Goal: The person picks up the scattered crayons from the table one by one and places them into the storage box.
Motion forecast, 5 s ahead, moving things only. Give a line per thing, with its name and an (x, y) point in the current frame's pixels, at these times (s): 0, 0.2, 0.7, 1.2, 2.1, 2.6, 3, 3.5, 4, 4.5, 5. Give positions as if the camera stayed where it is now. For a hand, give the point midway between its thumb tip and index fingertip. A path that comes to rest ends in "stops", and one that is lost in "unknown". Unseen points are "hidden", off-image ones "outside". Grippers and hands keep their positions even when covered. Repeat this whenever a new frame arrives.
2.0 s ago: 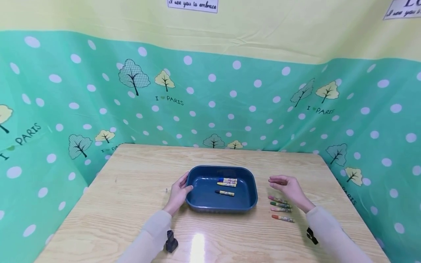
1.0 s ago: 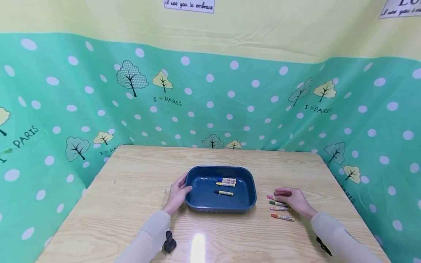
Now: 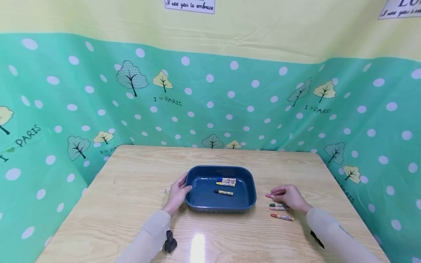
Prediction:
pink crayon: (275, 197) (274, 193) (271, 179) (254, 173) (231, 178) (226, 179) (224, 184) (224, 185) (223, 189) stops
right hand: (271, 197) (270, 194) (266, 179) (250, 173) (227, 178) (220, 179) (218, 183) (218, 185) (218, 184) (217, 181) (221, 179)

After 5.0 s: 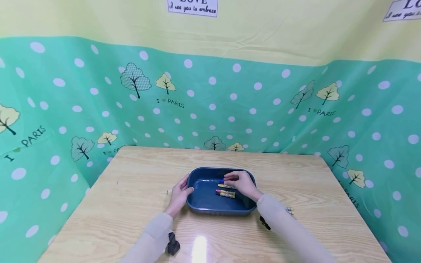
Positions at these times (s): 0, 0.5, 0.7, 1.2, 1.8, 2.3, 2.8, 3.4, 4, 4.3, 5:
green crayon: (280, 209) (280, 209) (280, 209) (280, 209) (280, 209) (280, 209) (281, 209) (280, 206) (277, 192) (267, 182) (239, 179)
right hand: (223, 181) (241, 181) (248, 182) (266, 184) (278, 195) (278, 204) (278, 206) (277, 207) (274, 193) (264, 183) (235, 180)

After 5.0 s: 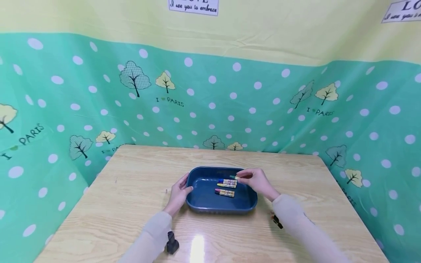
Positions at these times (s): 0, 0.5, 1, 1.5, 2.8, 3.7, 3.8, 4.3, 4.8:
green crayon: (239, 178) (228, 182) (225, 182) (225, 185) (225, 189) stops
right hand: (235, 179) (224, 182) (220, 182) (219, 185) (222, 179) (272, 192) (275, 194) (279, 207) (276, 212)

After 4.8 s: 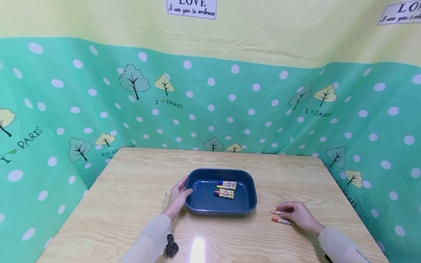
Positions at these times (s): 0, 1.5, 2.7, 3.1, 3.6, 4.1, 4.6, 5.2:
pale peach crayon: (280, 213) (256, 184) (224, 187) (224, 194) (223, 200) hidden hidden hidden
right hand: (276, 214) (253, 185) (219, 187) (217, 195) (218, 197) (218, 192) (217, 189) (223, 185)

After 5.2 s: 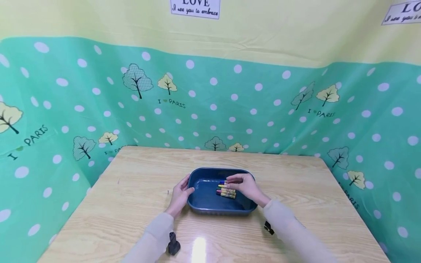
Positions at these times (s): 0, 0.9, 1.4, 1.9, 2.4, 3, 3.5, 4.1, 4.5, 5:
orange crayon: (284, 221) (284, 221) (284, 221) (284, 221) (284, 220) (282, 216) (274, 197) (252, 188) (239, 188) (230, 191)
right hand: (225, 184) (263, 187) (276, 197) (279, 212) (279, 220) (277, 217) (270, 197) (248, 188) (235, 189) (224, 191)

